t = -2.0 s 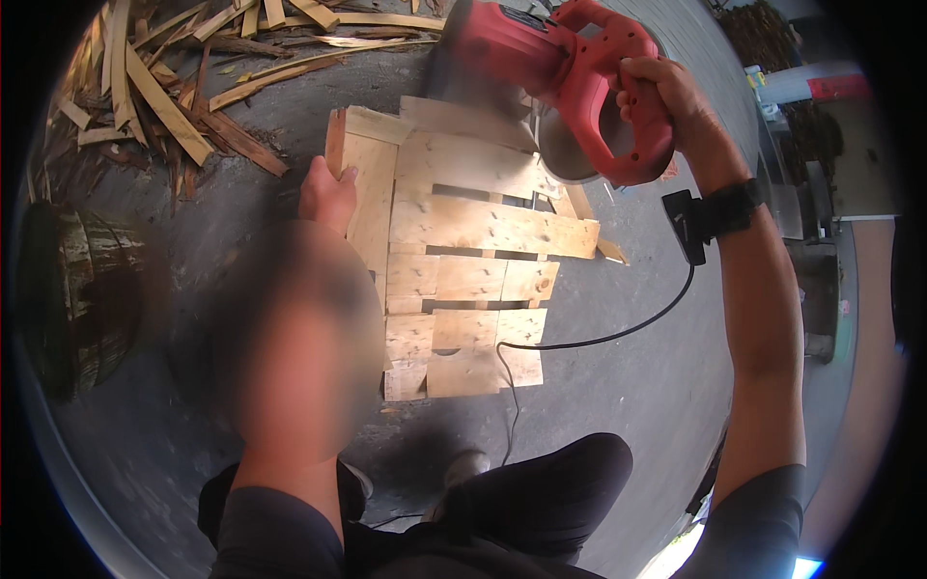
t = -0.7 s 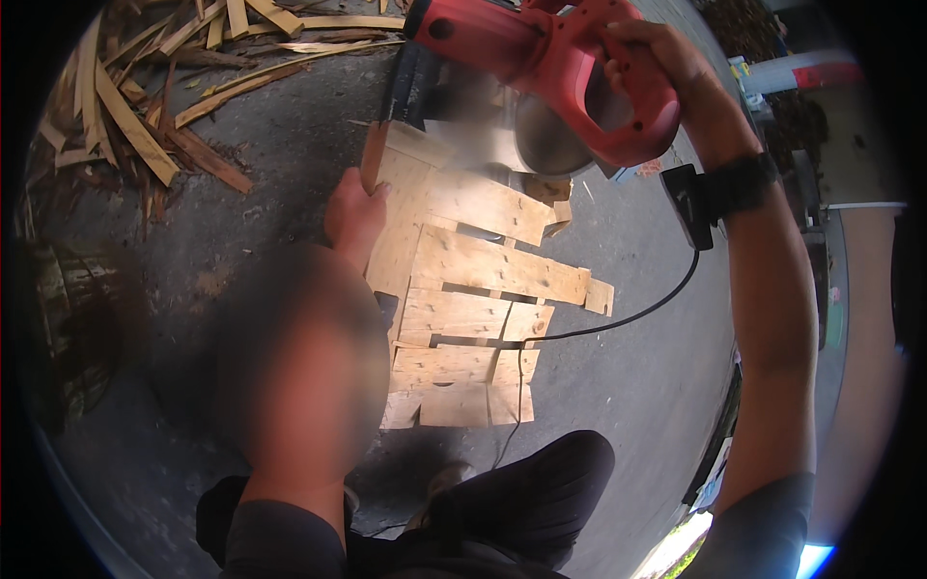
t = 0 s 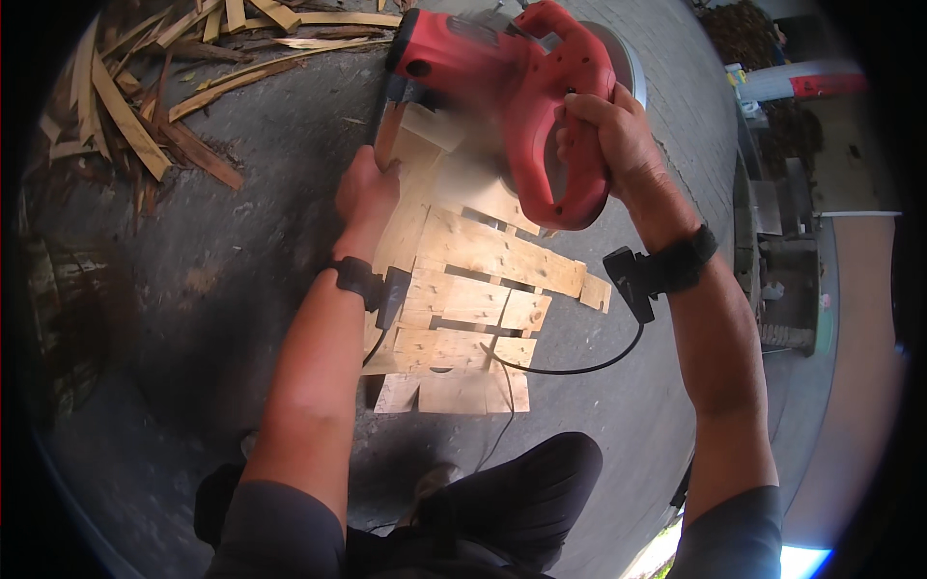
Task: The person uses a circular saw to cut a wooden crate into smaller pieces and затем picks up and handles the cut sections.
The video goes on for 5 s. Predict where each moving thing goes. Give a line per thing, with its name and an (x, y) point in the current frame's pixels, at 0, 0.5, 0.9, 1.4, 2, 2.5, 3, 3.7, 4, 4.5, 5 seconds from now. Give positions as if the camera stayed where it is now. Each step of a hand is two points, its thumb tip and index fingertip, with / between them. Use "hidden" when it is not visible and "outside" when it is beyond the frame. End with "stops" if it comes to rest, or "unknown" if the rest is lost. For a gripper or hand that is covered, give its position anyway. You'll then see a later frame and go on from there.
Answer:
slatted wooden crate: (463, 275) (465, 269) (460, 266) (475, 276) (469, 278) (449, 286) (444, 285) (419, 290) (437, 287) (461, 287) (518, 303)
red circular chop saw: (529, 87) (526, 97) (526, 89) (549, 68) (548, 65) (539, 59) (549, 66) (518, 66) stops
left hand: (398, 164)/(378, 165) (405, 151)/(384, 153) (392, 171)/(373, 172) (414, 193)/(396, 195) (403, 201)/(385, 202) (358, 216)/(360, 214) (345, 215)/(354, 213) (328, 231)/(330, 225) (342, 225)/(338, 219) (386, 220)/(395, 222) (446, 231)/(448, 224)
right hand: (568, 98)/(567, 91) (554, 122)/(557, 108) (564, 107)/(564, 99) (617, 44)/(577, 27) (612, 29)/(574, 9) (614, 22)/(586, 12) (674, 55)/(650, 35) (479, 286)/(485, 260) (473, 279)/(486, 239) (482, 304)/(491, 268) (526, 347)/(547, 331)

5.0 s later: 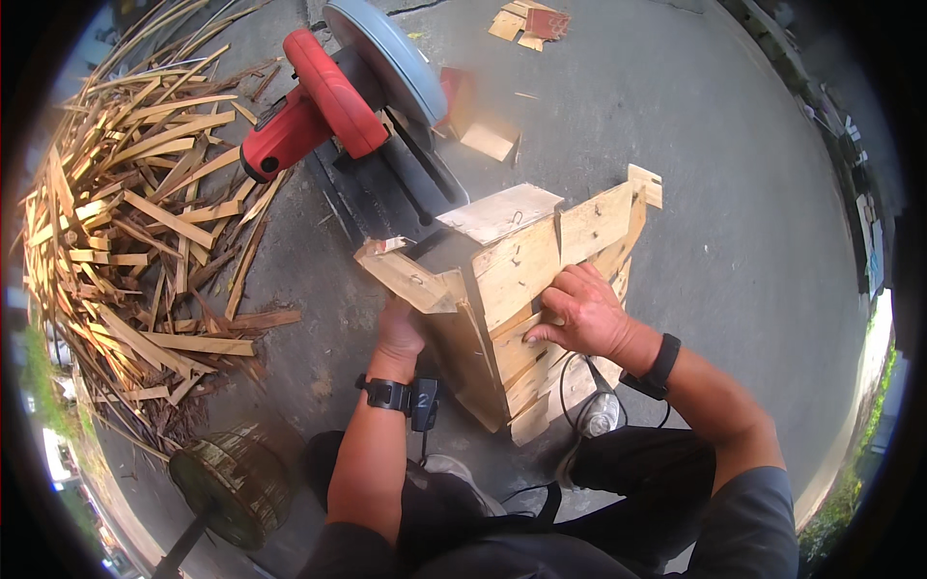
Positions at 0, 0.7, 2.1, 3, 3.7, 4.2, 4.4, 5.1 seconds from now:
slatted wooden crate: (507, 297) (584, 246) (475, 294) (438, 270) (459, 276) (446, 278) (446, 277) (445, 286)
left hand: (405, 283)/(417, 265) (468, 296)/(464, 264) (386, 315)/(350, 279) (345, 283)/(316, 270) (366, 258)/(339, 249) (368, 251)/(341, 242) (373, 245)/(344, 237) (365, 239)/(340, 233)
right hand: (528, 338)/(547, 308) (618, 277)/(643, 266) (534, 232)/(545, 235) (501, 320)/(490, 282) (502, 428)/(509, 410) (418, 414)/(417, 413) (414, 413)/(411, 411) (384, 405)/(382, 394)

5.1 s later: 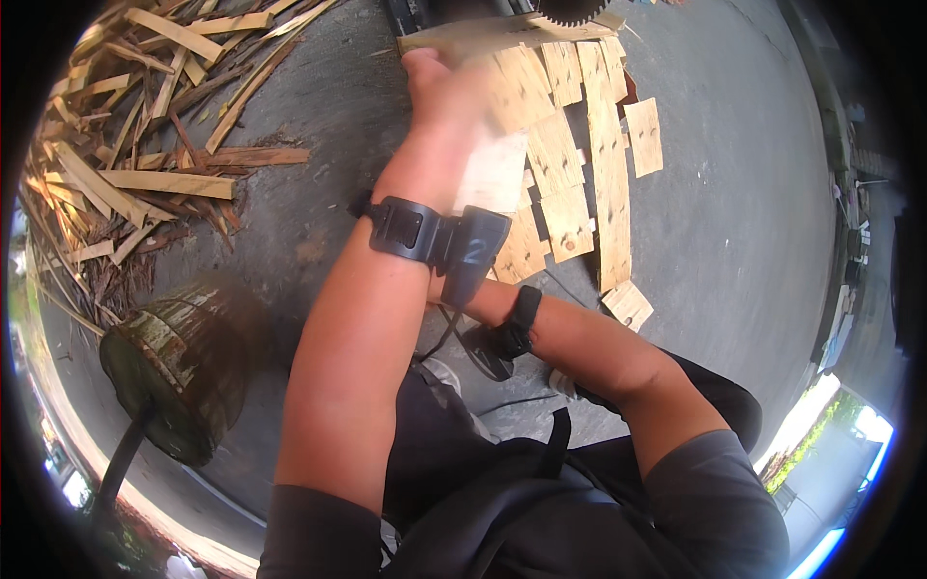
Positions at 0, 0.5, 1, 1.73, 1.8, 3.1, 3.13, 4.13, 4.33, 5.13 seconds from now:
slatted wooden crate: (550, 152) (534, 160) (523, 164) (536, 160) (535, 158) (544, 163) (545, 163) (550, 170) stops
left hand: (480, 66)/(439, 53) (419, 126)/(404, 116) (455, 276)/(445, 268) (483, 287)/(478, 284) (480, 292)/(475, 286) (506, 256)/(506, 254) (506, 255)/(506, 253) (535, 285)/(525, 276) (515, 295)/(506, 291) (500, 266)/(501, 261)
right hand: (399, 283)/(396, 270) (436, 288)/(439, 287) (467, 295)/(465, 290) (464, 286)/(471, 277) (462, 301)/(471, 287) (514, 350)/(519, 335) (515, 350)/(521, 336) (521, 352)/(514, 342) (521, 352)/(511, 341) (698, 402)/(689, 397)

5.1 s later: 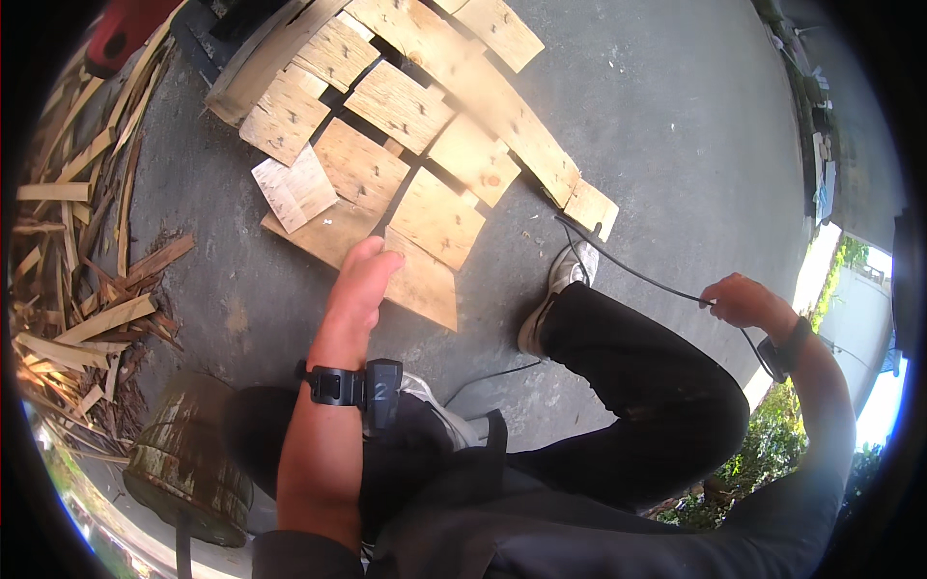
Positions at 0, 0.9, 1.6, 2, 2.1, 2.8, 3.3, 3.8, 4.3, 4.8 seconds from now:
slatted wooden crate: (403, 123) (294, 139) (253, 172) (258, 171) (268, 164) (304, 153) (340, 136) (347, 134) (305, 130) (252, 156)
left hand: (393, 256)/(398, 248) (332, 304)/(323, 291) (322, 298)/(316, 301) (325, 283)/(319, 287) (329, 280)/(323, 281) (305, 274)/(306, 265) (296, 274)/(299, 263) (237, 260)/(234, 260) (259, 246)/(260, 241) (238, 231)/(242, 235)

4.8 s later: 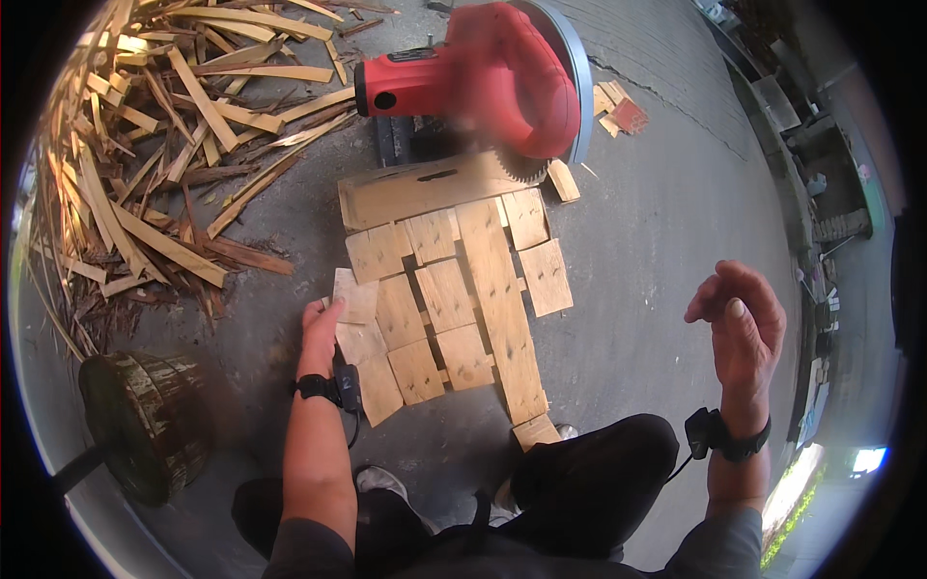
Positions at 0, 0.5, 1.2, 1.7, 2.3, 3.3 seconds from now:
slatted wooden crate: (445, 287) (438, 292) (423, 284) (420, 275) (438, 144) (446, 133)
red circular chop saw: (485, 84) (483, 79) (486, 82) (490, 79) (487, 74) (491, 62)
left hand: (338, 298)/(332, 301) (341, 295)/(338, 295) (356, 295)/(339, 293) (374, 237)/(342, 225) (403, 214)/(377, 213) (442, 155)/(425, 158)
right hand: (732, 300)/(714, 266) (565, 51)/(551, 69) (506, 35)/(499, 49) (506, 39)/(497, 51) (498, 21)/(478, 28) (514, 3)/(484, 15)

